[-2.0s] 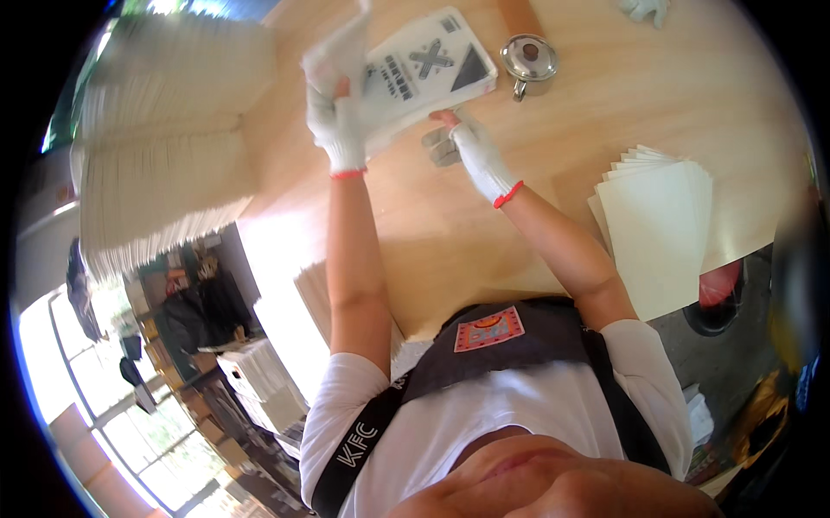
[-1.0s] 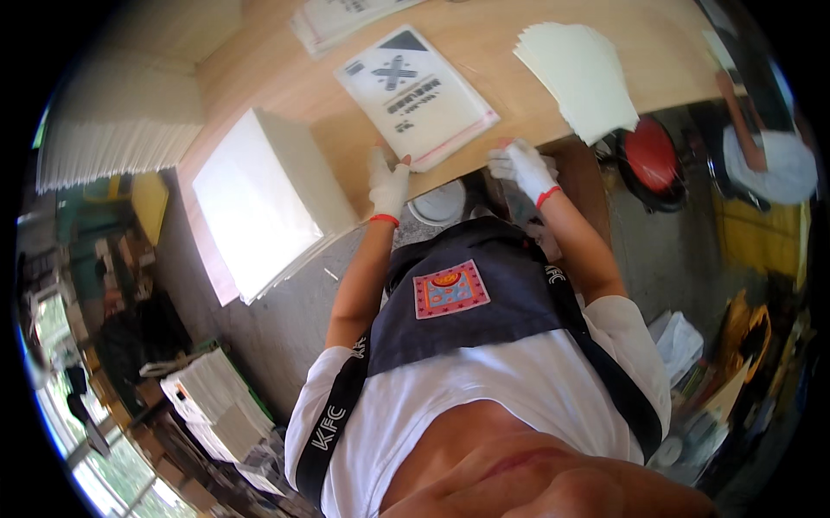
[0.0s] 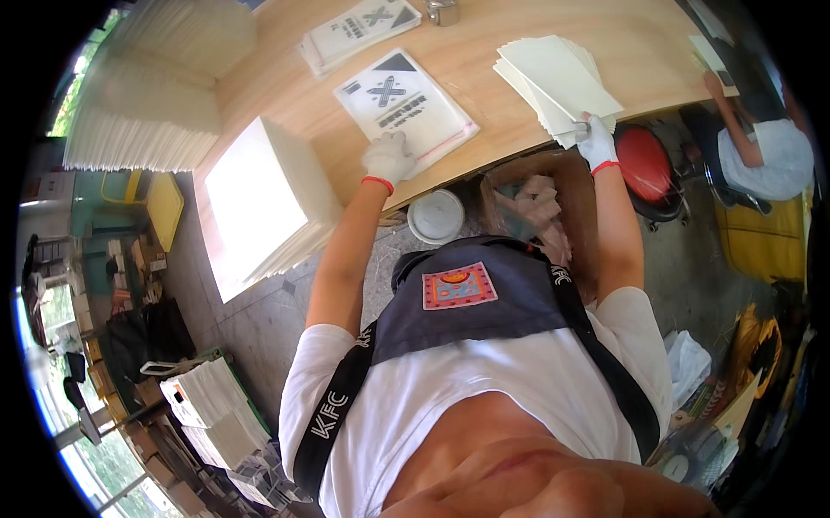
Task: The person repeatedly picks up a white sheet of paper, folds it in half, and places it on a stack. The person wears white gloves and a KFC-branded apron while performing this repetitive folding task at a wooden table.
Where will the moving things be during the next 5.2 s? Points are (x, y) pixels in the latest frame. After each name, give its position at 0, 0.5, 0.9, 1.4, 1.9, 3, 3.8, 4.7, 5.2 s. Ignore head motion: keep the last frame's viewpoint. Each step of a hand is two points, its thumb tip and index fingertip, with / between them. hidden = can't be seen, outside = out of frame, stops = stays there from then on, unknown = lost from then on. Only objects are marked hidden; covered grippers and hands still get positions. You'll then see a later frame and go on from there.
white paper sheet: (560, 80) (481, 178) (474, 165) (451, 161) (433, 158) (402, 142) (403, 166) (241, 192) (254, 198)
white paper sheet: hidden hidden hidden hidden hidden hidden hidden (537, 89) (557, 85)
clear printed plastic bag: (405, 110) (398, 106) (397, 106) (387, 109) (417, 136) (403, 141) (403, 166) (241, 192) (254, 198)
left hand: (400, 156)/(400, 142) (391, 158)/(394, 146) (386, 155)/(398, 141) (405, 159)/(397, 151) (431, 201)/(447, 191) (401, 217)/(405, 216) (393, 221)/(386, 229) (225, 275)/(216, 254) (336, 275)/(333, 265)
right hand: (586, 114)/(580, 113) (542, 185)/(530, 176) (516, 204)/(517, 200) (489, 205)/(484, 199) (462, 198)/(461, 195) (525, 169)/(524, 167) (461, 183)/(471, 179) (300, 199)/(311, 205) (549, 127)/(545, 130)

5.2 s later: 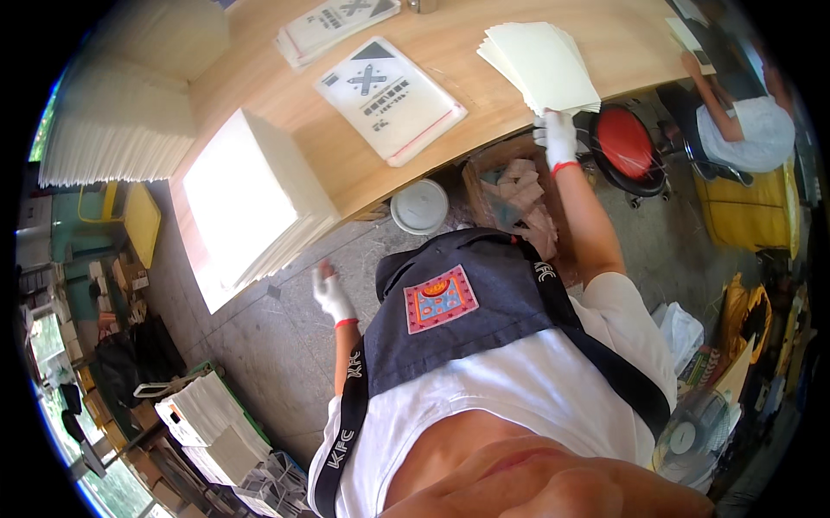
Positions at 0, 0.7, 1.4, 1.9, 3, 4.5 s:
white paper sheet: (550, 67) (551, 58) (466, 145) (450, 144) (403, 117) (398, 143)
clear printed plastic bag: (389, 100) (390, 97) (384, 95) (379, 97) (401, 114) (398, 143)
left hand: (328, 270)/(323, 260) (393, 142)/(390, 126) (376, 142)/(384, 128) (401, 143)/(400, 132) (398, 197)/(406, 197) (386, 197)/(380, 192)
right hand: (539, 110)/(535, 112) (579, 94)/(573, 90) (514, 179)/(509, 173) (494, 189)/(488, 185) (413, 195)/(413, 186) (465, 153)/(466, 163)

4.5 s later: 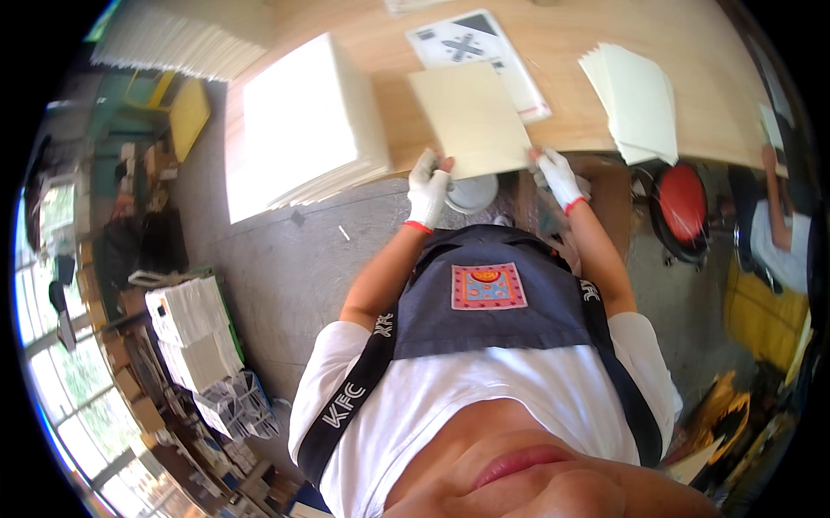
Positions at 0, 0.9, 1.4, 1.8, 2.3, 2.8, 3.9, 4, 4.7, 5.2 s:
white paper sheet: (472, 119) (297, 117) stops
white paper sheet: hidden (643, 104) (644, 106) (644, 93) (526, 163) (528, 140) (484, 96) (485, 96) (478, 100) (464, 125)
clear printed plastic bag: (472, 119) (297, 117) stops
clear printed plastic bag: hidden (479, 73) (479, 73) (480, 70) (476, 69) (471, 69) (481, 91) (482, 91) (478, 100) (464, 125)
left hand: (444, 167)/(440, 160) (356, 220)/(353, 209) (480, 123)/(480, 113) (466, 111)/(468, 95) (446, 114)/(450, 107) (448, 118)/(457, 105) (449, 169)/(455, 170) (448, 169)/(455, 170) (442, 169)/(448, 165) (436, 173)/(430, 177)
right hand: (533, 152)/(530, 162) (608, 130)/(601, 128) (635, 139)/(623, 143) (661, 137)/(656, 133) (590, 187)/(581, 175) (563, 192)/(562, 179) (476, 168)/(472, 161) (465, 169)/(463, 162) (558, 191)/(561, 169) (525, 156)/(534, 158)

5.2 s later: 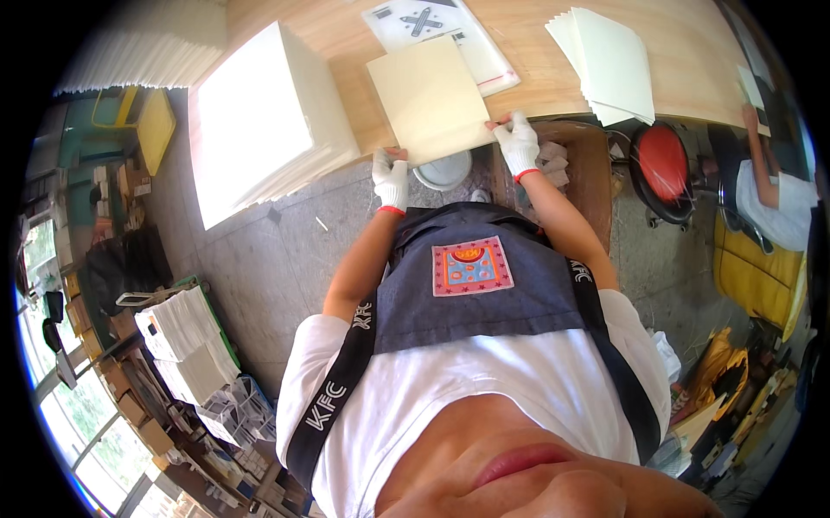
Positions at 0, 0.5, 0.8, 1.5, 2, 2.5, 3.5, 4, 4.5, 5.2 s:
white paper sheet: (431, 100) (408, 89) (241, 113) (253, 109) stops
white paper sheet: hidden hidden (606, 66) (619, 67) (630, 66) (513, 116) (443, 72) (433, 68) (435, 77) (425, 102)
clear printed plastic bag: (431, 100) (408, 90) (240, 114) (253, 109) stops
clear printed plastic bag: hidden hidden (438, 45) (438, 45) (441, 45) (438, 39) (439, 64) (435, 70) (436, 77) (425, 102)
left hand: (406, 151)/(400, 156) (379, 152)/(370, 149) (204, 193)/(199, 178) (389, 159)/(391, 149) (426, 92)/(428, 76) (413, 85)/(423, 77) (457, 144)/(462, 139) (422, 148)/(428, 147) (410, 157)/(407, 152) (399, 157)/(394, 160)
right hand: (497, 125)/(507, 127) (474, 123)/(463, 125) (315, 111)/(323, 116) (612, 100)/(601, 102) (636, 108)/(633, 105) (557, 159)/(552, 154) (482, 123)/(472, 117) (438, 147)/(435, 140) (589, 193)/(590, 190) (490, 128)/(497, 129)

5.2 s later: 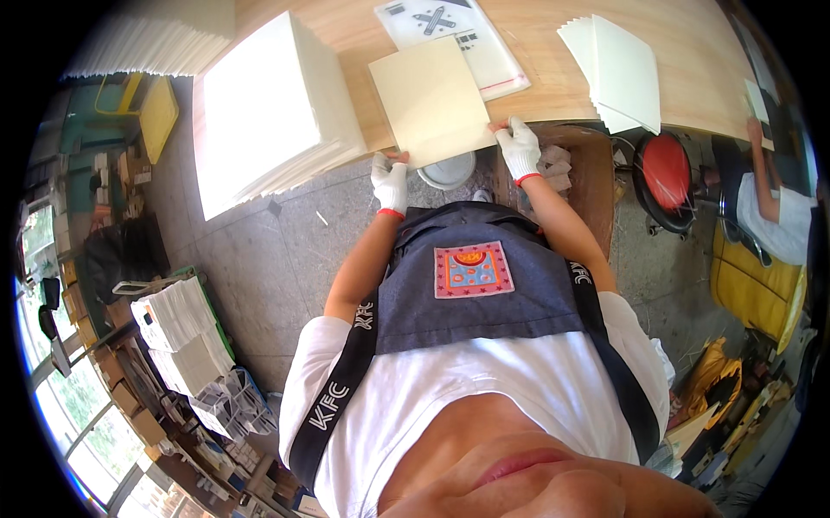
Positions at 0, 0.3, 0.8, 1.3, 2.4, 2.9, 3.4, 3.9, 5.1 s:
white paper sheet: (432, 101) (432, 98) (261, 103) stops
white paper sheet: hidden hidden (619, 70) (627, 73) (521, 123) (498, 114) (501, 115) (478, 126) (447, 77)
clear printed plastic bag: (432, 101) (432, 98) (260, 103) stops
clear printed plastic bag: hidden hidden (448, 46) (448, 46) (445, 42) (434, 42) (433, 48) (454, 79) (447, 77)
left hand: (404, 156)/(399, 158) (409, 146)/(403, 142) (213, 191)/(208, 171) (383, 177)/(386, 170) (423, 86)/(433, 74) (406, 86)/(415, 71) (415, 102)/(413, 85) (472, 144)/(475, 134) (417, 159)/(413, 153)
right hand: (496, 129)/(503, 131) (500, 128)/(499, 139) (319, 109)/(329, 121) (609, 103)/(597, 101) (566, 163)/(560, 151) (539, 159)/(536, 151) (539, 163)/(535, 156) (510, 174)/(506, 169) (592, 210)/(595, 209)

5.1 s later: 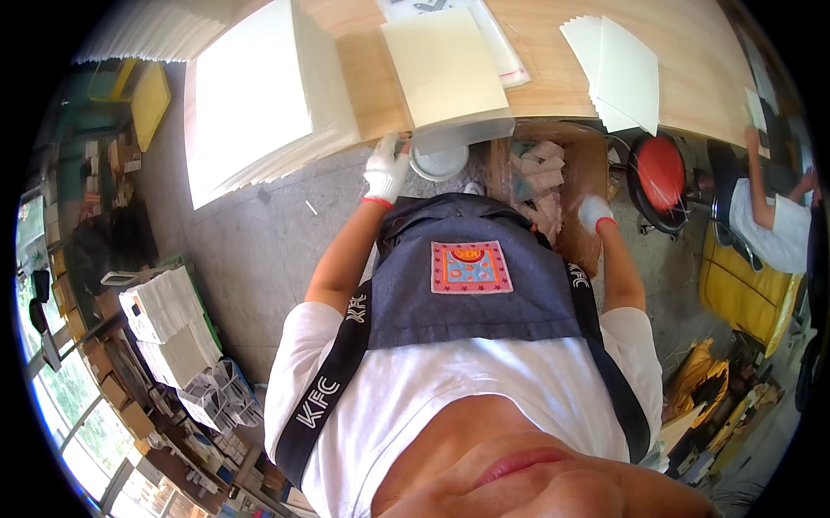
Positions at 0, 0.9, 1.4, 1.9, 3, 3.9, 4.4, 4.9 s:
white paper sheet: (444, 69) (429, 91) (318, 69) (248, 89) stops
white paper sheet: hidden hidden hidden (633, 74) (631, 77) (504, 107) (495, 103) (459, 79)
clear printed plastic bag: (444, 69) (429, 91) (318, 70) (248, 89) stops
clear printed plastic bag: hidden hidden (449, 35) (449, 35) (455, 34) (442, 33) (436, 32) (450, 58)
left hand: (410, 150)/(406, 144) (397, 144)/(394, 142) (247, 146)/(241, 132) (227, 195)/(231, 182) (436, 85)/(436, 69) (420, 75)/(429, 63) (442, 84)/(432, 73) (463, 140)/(469, 137)
right hand: (584, 206)/(587, 205) (505, 111)/(514, 114) (406, 78)/(398, 82) (390, 65)/(389, 86) (647, 104)/(648, 105) (560, 140)/(556, 135) (556, 147)/(552, 139) (506, 127)/(498, 122)

